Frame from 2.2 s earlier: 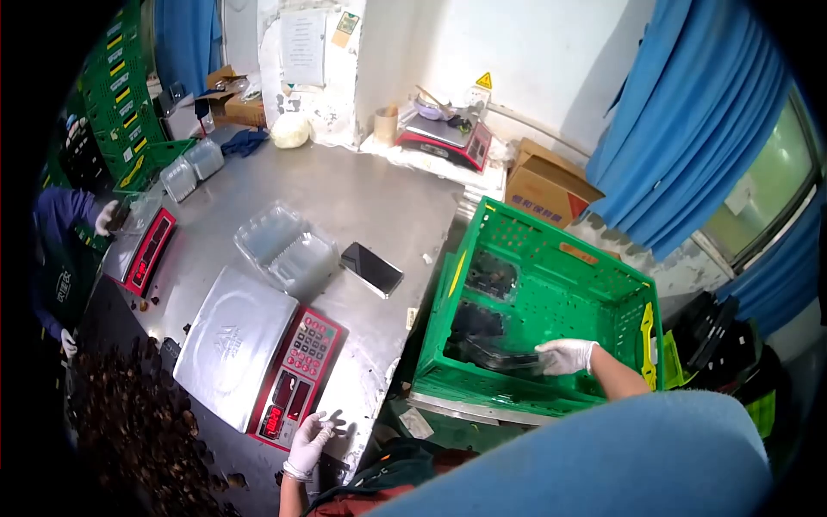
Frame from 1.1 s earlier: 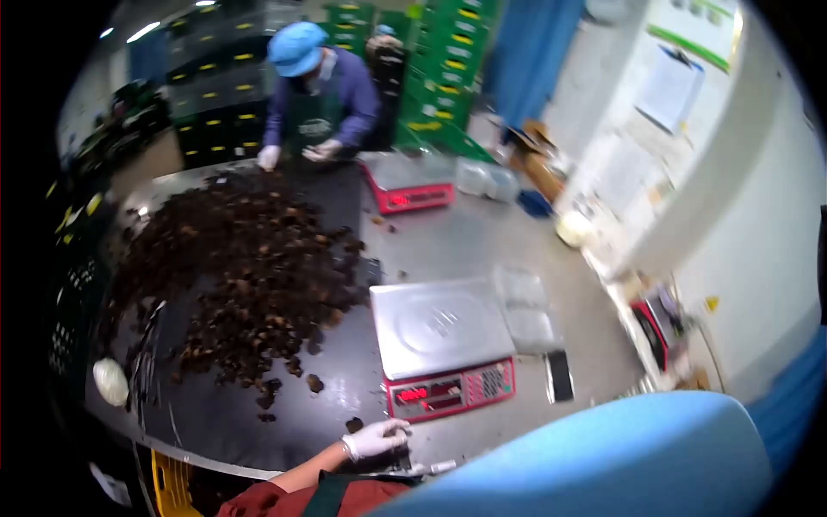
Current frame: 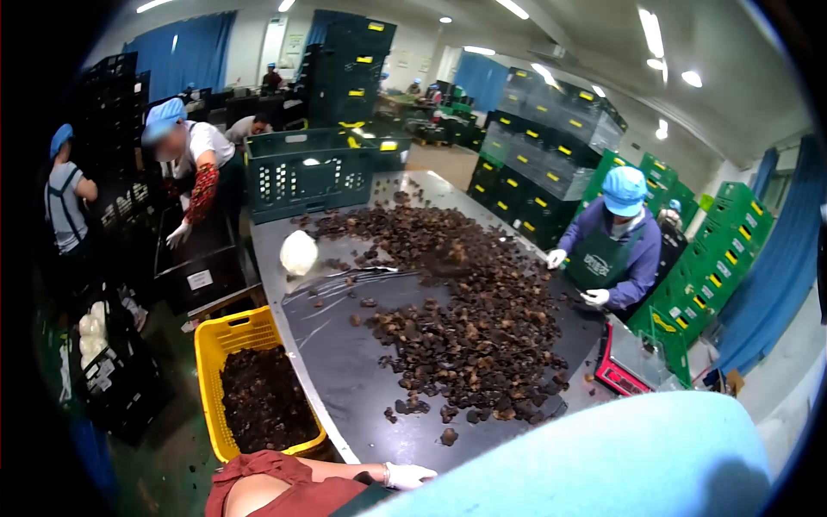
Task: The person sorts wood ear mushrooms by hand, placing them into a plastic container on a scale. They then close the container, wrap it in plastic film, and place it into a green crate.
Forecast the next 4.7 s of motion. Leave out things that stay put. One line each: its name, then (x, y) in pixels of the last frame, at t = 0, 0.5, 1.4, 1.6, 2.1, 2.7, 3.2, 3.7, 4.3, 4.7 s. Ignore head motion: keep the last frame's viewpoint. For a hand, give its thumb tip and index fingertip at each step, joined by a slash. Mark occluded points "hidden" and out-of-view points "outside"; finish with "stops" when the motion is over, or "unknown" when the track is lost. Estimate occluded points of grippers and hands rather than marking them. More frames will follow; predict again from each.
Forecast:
handful of wood ear mushrooms: hidden hidden hidden hidden (410, 420) (414, 443) (416, 446) (408, 430) (412, 432) (415, 444)
left hand: (431, 488)/(440, 482) (403, 469)/(409, 464) (421, 406)/(429, 396) (414, 418)/(423, 406) (391, 441)/(402, 430) (384, 453)/(391, 445) (394, 416)/(391, 413) (268, 365)/(264, 348) (252, 360)/(243, 341) (354, 391)/(356, 372)
right hand: (461, 475)/(471, 462) (434, 464)/(444, 448) (415, 432)/(428, 412) (417, 429)/(432, 409) (409, 455)/(421, 433) (406, 477)/(424, 458) (444, 466)/(451, 457) (437, 421)/(433, 410) (349, 412)/(357, 387) (417, 464)/(439, 447)

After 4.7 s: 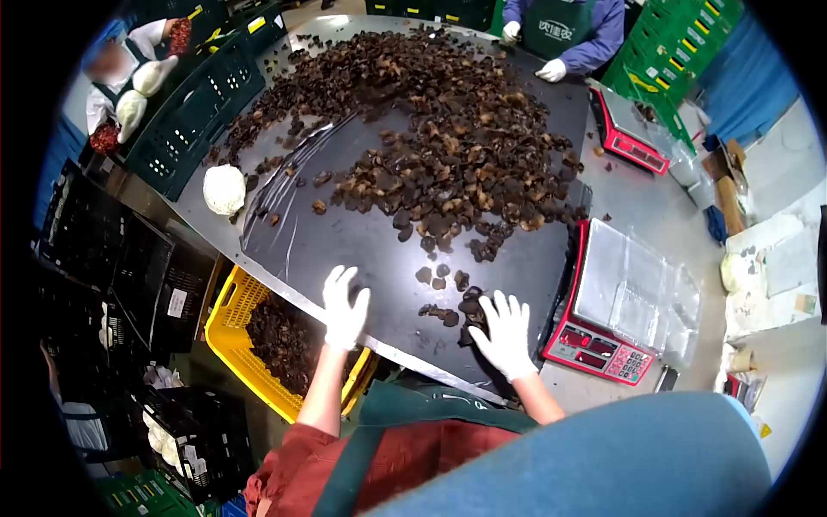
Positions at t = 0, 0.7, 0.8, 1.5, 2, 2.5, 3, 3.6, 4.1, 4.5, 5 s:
handful of wood ear mushrooms: (459, 308) (466, 308) (465, 309) (472, 312) (452, 309) (497, 306) (490, 330) (498, 327) (652, 314) (639, 314) (639, 314)
left hand: (363, 292)/(352, 271) (435, 311)/(440, 297) (435, 323)/(438, 307) (436, 335)/(439, 317) (449, 329)/(456, 279) (435, 295)/(434, 291) (475, 321)/(479, 318) (494, 334)/(494, 317) (432, 288)/(428, 288) (467, 321)/(469, 297) (422, 252)/(417, 228)
right hand: (474, 331)/(486, 300) (482, 322)/(489, 313) (483, 318)/(490, 313) (505, 330)/(514, 326) (450, 332)/(453, 287) (507, 286)/(498, 284) (516, 312)/(498, 306) (473, 329)/(473, 314) (658, 306)/(662, 297) (641, 304)/(660, 291) (482, 229)/(490, 211)

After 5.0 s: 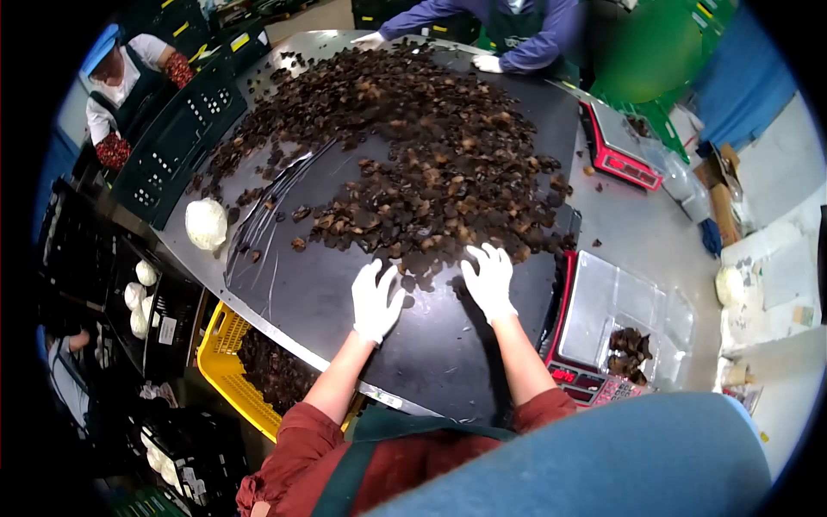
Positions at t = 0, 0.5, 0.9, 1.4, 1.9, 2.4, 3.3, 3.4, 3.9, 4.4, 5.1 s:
handful of wood ear mushrooms: (446, 278) (437, 309) (426, 323) (427, 344) (427, 344) (427, 344) (430, 349) (431, 349) (424, 348) (437, 351) (409, 351)
left hand: (402, 293)/(395, 270) (399, 355)/(403, 328) (417, 343)/(418, 321) (436, 295)/(435, 287) (348, 286)/(343, 281) (338, 372)/(339, 365) (405, 383)/(391, 339) (413, 377)/(399, 326) (413, 357)/(418, 333) (419, 369)/(418, 333) (397, 372)/(383, 328)
right hand: (464, 267)/(472, 247) (451, 361)/(447, 342) (441, 340)/(440, 312) (448, 300)/(447, 288) (449, 287)/(453, 284) (390, 297)/(392, 289) (449, 385)/(458, 335) (446, 386)/(458, 328) (436, 359)/(432, 334) (462, 344)/(463, 323) (437, 340)/(436, 320)

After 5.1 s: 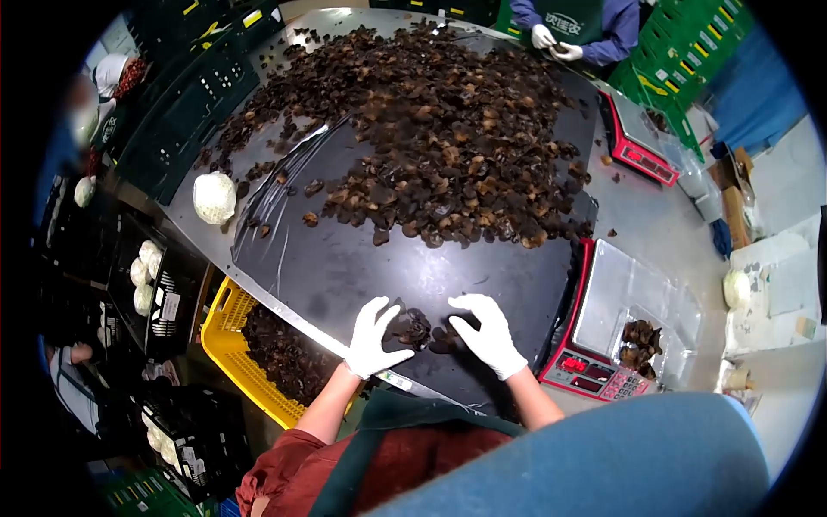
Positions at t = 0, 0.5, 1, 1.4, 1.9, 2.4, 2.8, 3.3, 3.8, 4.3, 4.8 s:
handful of wood ear mushrooms: (424, 332) (408, 329) (430, 327) (430, 327) (415, 328) (476, 335) (638, 330) (641, 342) stops
small bunch of wood ear mushrooms: hidden hidden hidden hidden hidden hidden hidden (432, 214) (473, 316) (467, 309) (508, 329)
left hand: (408, 354)/(396, 307) (392, 348)/(376, 311) (393, 349)/(395, 338) (246, 325)/(225, 320) (415, 335)/(399, 299) (394, 310)/(378, 287) (421, 311)/(413, 288) (448, 216)/(441, 186) (456, 322)/(464, 295) (413, 317)/(413, 297) (420, 304)/(422, 285)
right hand: (453, 321)/(453, 301) (431, 326)/(441, 324) (496, 294)/(500, 299) (401, 382)/(394, 355) (405, 343)/(415, 295) (461, 331)/(463, 321) (628, 331)/(659, 315) (516, 341)/(526, 322) (498, 327)/(504, 308) (488, 347)/(494, 323) (502, 329)/(501, 322)

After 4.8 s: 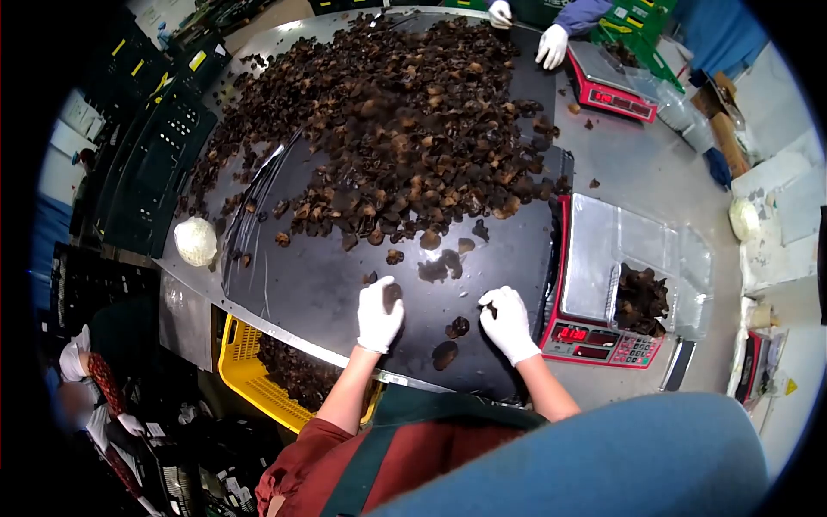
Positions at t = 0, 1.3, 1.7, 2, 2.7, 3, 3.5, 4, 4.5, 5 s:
small bunch of wood ear mushrooms: (491, 309) (482, 287) (445, 355) (441, 361) (635, 321) (648, 297) (631, 299) (631, 299) hidden hidden
left hand: (396, 300)/(392, 282) (356, 319)/(353, 316) (404, 337)/(397, 329) (436, 275)/(434, 258) (585, 304)/(588, 291) (659, 302)/(663, 285) (608, 242)/(607, 231) (571, 246)/(571, 229) (615, 292)/(617, 279) (618, 311)/(631, 291)
right hand: (486, 310)/(483, 303) (471, 283)/(472, 280) (437, 365)/(443, 348) (435, 372)/(442, 355) (634, 331)/(645, 330) (663, 313)/(671, 301) (563, 382)/(557, 385) (491, 341)/(478, 330) (644, 318)/(645, 305) (671, 292)/(672, 278)

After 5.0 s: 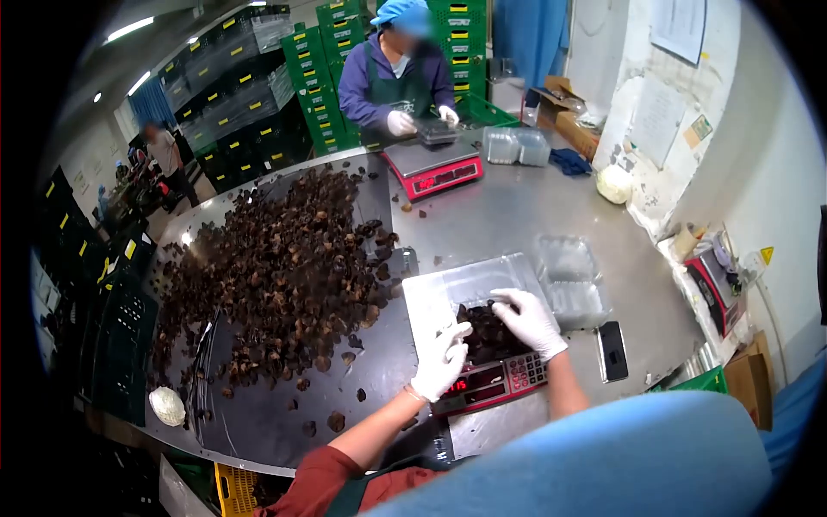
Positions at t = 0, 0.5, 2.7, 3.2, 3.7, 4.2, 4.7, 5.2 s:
clear plastic clamshell container: (491, 308) (488, 311) (485, 425) (680, 497) (690, 484) (676, 488) (682, 470) hidden
left hand: (464, 349)/(466, 328) (455, 358)/(450, 330) (451, 472)/(468, 452) (458, 456)/(472, 439) (459, 437)/(464, 428) (465, 439)/(473, 432) (452, 439)/(459, 425) (426, 449)/(428, 432)
right hand: (496, 307)/(496, 295) (533, 262)/(524, 256) (516, 439)/(525, 409) (697, 489)/(707, 484) (709, 474)/(707, 482) (679, 488)/(676, 500) (696, 468)/(704, 474) (590, 335)/(592, 320)

